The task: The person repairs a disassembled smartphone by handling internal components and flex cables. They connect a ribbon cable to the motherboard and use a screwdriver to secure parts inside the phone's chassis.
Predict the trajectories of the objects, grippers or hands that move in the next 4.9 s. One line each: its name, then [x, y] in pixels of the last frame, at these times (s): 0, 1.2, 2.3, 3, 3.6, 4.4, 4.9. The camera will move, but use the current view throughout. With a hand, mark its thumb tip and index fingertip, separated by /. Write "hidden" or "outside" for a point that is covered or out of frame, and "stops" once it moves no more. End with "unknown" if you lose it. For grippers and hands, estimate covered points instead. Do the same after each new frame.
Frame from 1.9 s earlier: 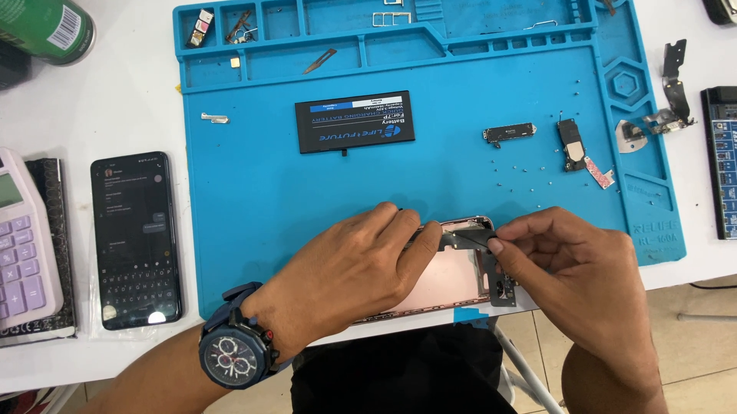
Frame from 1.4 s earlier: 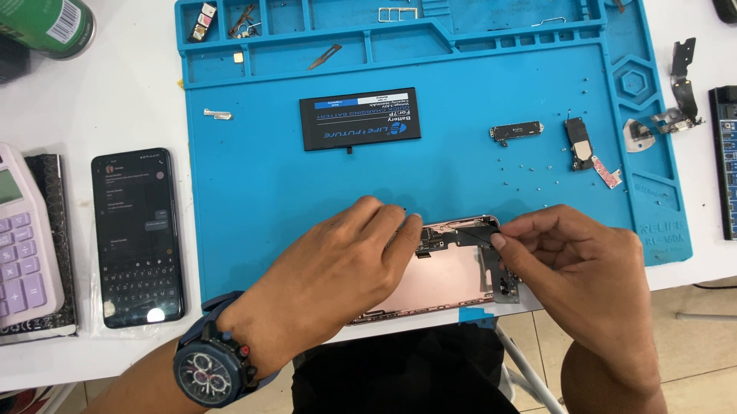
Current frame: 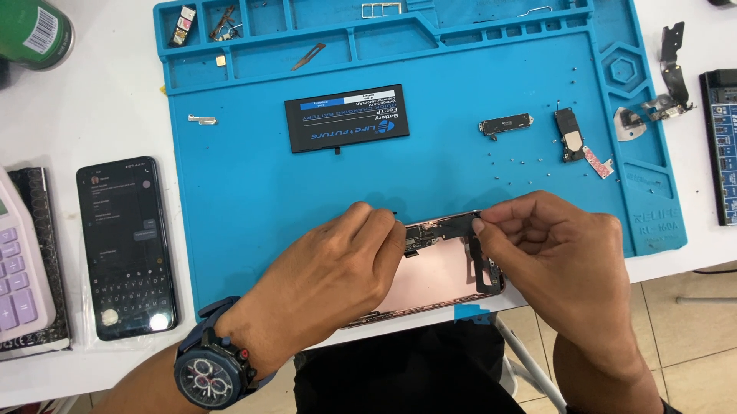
rose-gold phone chassis: [405, 271] [404, 268] [413, 260] [413, 264] [448, 242] [370, 210] [367, 225]
black charging-port flex cable: [478, 250] [477, 255] [486, 247] [488, 248] [495, 184] [347, 143] [350, 149]
left hand: [375, 237]/[383, 239] [373, 245]/[393, 265] [453, 268]/[474, 245] [452, 284]/[484, 266] [480, 288]/[449, 166] [298, 141]/[313, 127] [308, 152]/[316, 128]
right hand: [480, 224]/[483, 223] [474, 225]/[481, 221] [500, 255]/[508, 238] [512, 293]/[526, 270] [509, 267]/[561, 184] [364, 143]/[355, 135] [366, 158]/[363, 138]

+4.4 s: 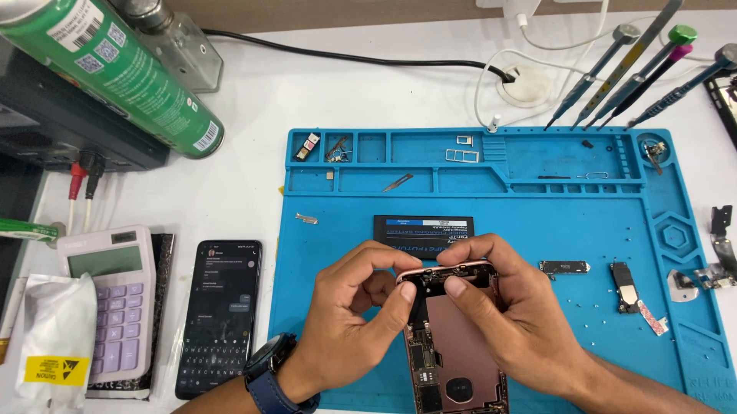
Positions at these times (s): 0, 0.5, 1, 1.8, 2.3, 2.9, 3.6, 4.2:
rose-gold phone chassis: [456, 345] [453, 359] [458, 361] [452, 360] stops
black charging-port flex cable: [442, 282] [444, 288] [447, 290] [446, 295] [440, 296] [448, 298] [447, 299] [449, 306]
left hand: [414, 285]/[420, 268] [418, 293]/[427, 274] [421, 299]/[424, 270] [428, 302]/[433, 286] [426, 298]/[430, 284] [428, 301]/[425, 278] [425, 303]/[431, 287] [425, 311]/[430, 296]
right hand: [452, 279]/[443, 267] [451, 290]/[448, 271] [454, 289]/[450, 277] [456, 285]/[452, 283] [449, 286]/[443, 283] [436, 297]/[447, 289] [444, 293]/[451, 288] [442, 302]/[452, 296]

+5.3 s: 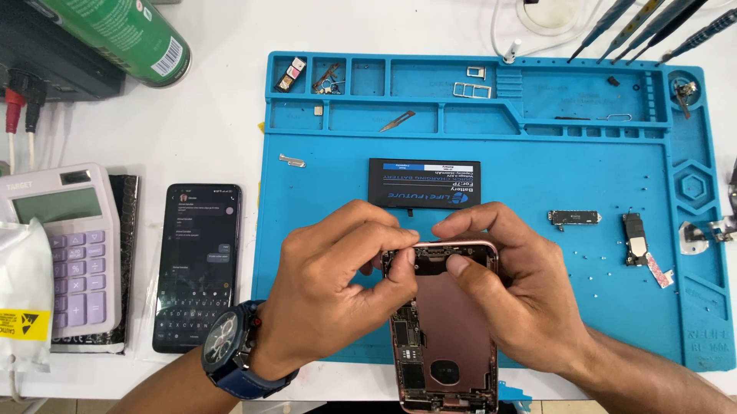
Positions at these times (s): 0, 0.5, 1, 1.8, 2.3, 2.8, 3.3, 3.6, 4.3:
rose-gold phone chassis: [444, 330] [454, 317] [459, 331] [456, 337] [443, 341] [447, 344] [449, 346] stops
black charging-port flex cable: [438, 260] [435, 257] [441, 259] [435, 270] [428, 277] [433, 279] [429, 286] [428, 284] [426, 276]
left hand: [409, 249]/[414, 245] [412, 255]/[405, 256] [434, 262]/[442, 247] [427, 266]/[435, 256] [429, 275]/[419, 276] [428, 273]/[423, 272] [428, 274]/[428, 277] [427, 274]/[427, 277] [420, 279]/[424, 272]
right hand: [459, 258]/[443, 236] [458, 243]/[445, 231] [447, 247]/[435, 237] [447, 260]/[432, 249] [440, 275]/[419, 249] [451, 274]/[422, 240] [442, 274]/[421, 248] [443, 272]/[420, 248] [439, 269]/[419, 245]

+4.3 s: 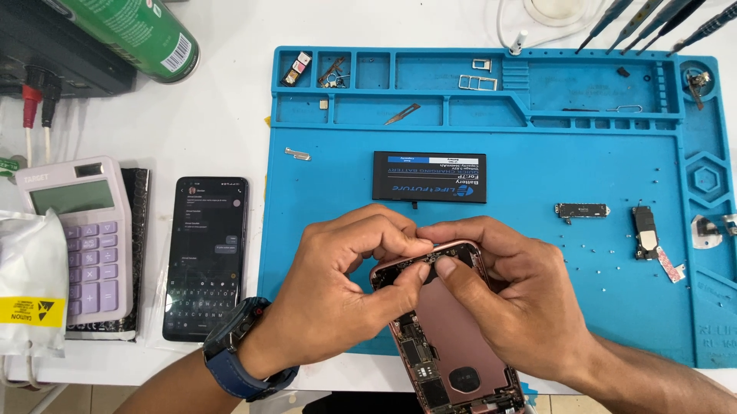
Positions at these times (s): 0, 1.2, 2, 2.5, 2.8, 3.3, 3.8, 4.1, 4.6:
rose-gold phone chassis: [448, 338] [450, 320] [456, 309] [436, 308] [436, 314] [444, 309] [430, 324] outside [279, 385]
black charging-port flex cable: [430, 266] [411, 250] [425, 250] [402, 254] [397, 258] [404, 260] [390, 268] outside [200, 407]
left hand: [423, 268]/[427, 261] [418, 260]/[455, 244] [424, 255]/[429, 247] [416, 259]/[417, 242] [417, 265]/[415, 239] [422, 265]/[439, 225] [416, 268]/[427, 213] [221, 411]/[226, 393] [193, 389]/[196, 370]
right hand: [442, 259]/[423, 235] [446, 254]/[426, 225] [446, 259]/[430, 221] [433, 245]/[438, 240] [430, 243]/[433, 243] [638, 285]/[617, 283] [666, 309]/[667, 310] [494, 308]/[504, 303] [615, 311]/[633, 311]

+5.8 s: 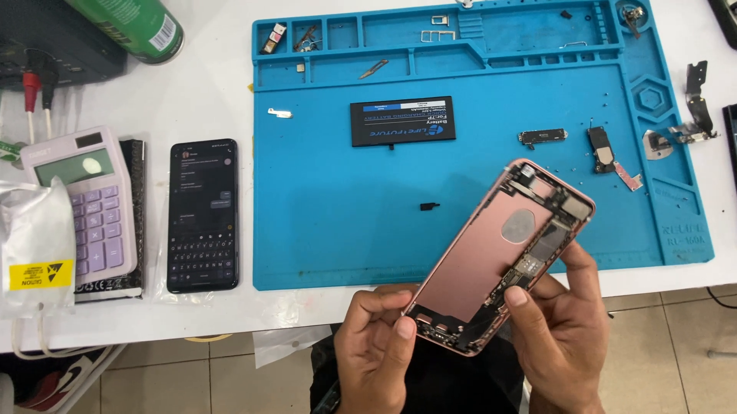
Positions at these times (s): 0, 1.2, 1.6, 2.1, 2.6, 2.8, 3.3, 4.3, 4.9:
rose-gold phone chassis: [500, 258] [437, 228] [434, 292] [396, 282] [450, 351] [458, 355] [459, 362] [457, 363] [459, 375]
black charging-port flex cable: [443, 327] [448, 310] [499, 337] [465, 259] [455, 294] [459, 298] [459, 305] [455, 304] [451, 323]
left hand: [409, 321]/[408, 300] [429, 313]/[415, 283] [414, 354]/[406, 286] [431, 320]/[340, 243] [441, 368]/[429, 329] [449, 365]/[443, 345] [452, 374]/[444, 353] [446, 376]/[439, 352] [425, 320]/[431, 301]
right hand: [517, 290]/[552, 231] [458, 313]/[493, 220] [489, 319]/[434, 247] [479, 300]/[491, 230] [490, 288]/[490, 266] [483, 294]/[489, 277] [482, 295]/[485, 287] [484, 296]/[486, 289] [473, 315]/[475, 304]

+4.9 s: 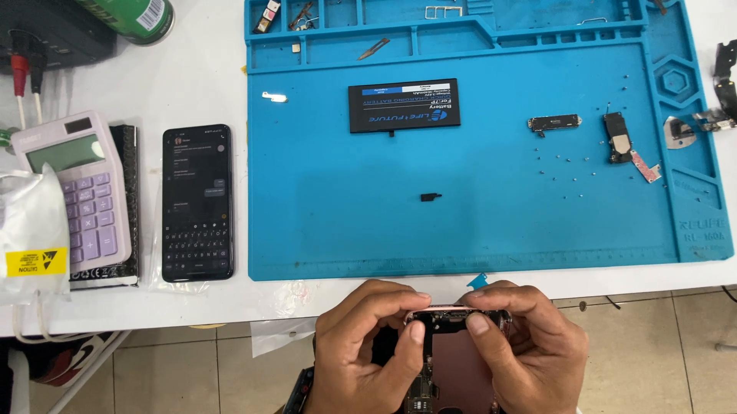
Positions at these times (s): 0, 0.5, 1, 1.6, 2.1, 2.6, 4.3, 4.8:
rose-gold phone chassis: [455, 377] [442, 374] [435, 382] [424, 336] [325, 269] [328, 264] [325, 253] [325, 253]
black charging-port flex cable: [449, 322] [469, 332] [469, 338] [453, 299] [394, 257] [392, 259] [390, 236] [390, 236]
left hand: [420, 321]/[428, 300] [426, 318]/[423, 299] [422, 329]/[434, 306] [447, 335]/[462, 311] [353, 297]/[381, 233] [373, 265]/[376, 232] unknown
right hand: [473, 313]/[475, 301] [451, 323]/[458, 312] [433, 323]/[438, 311] [482, 292]/[482, 281] outside [675, 171]/[699, 149] outside outside

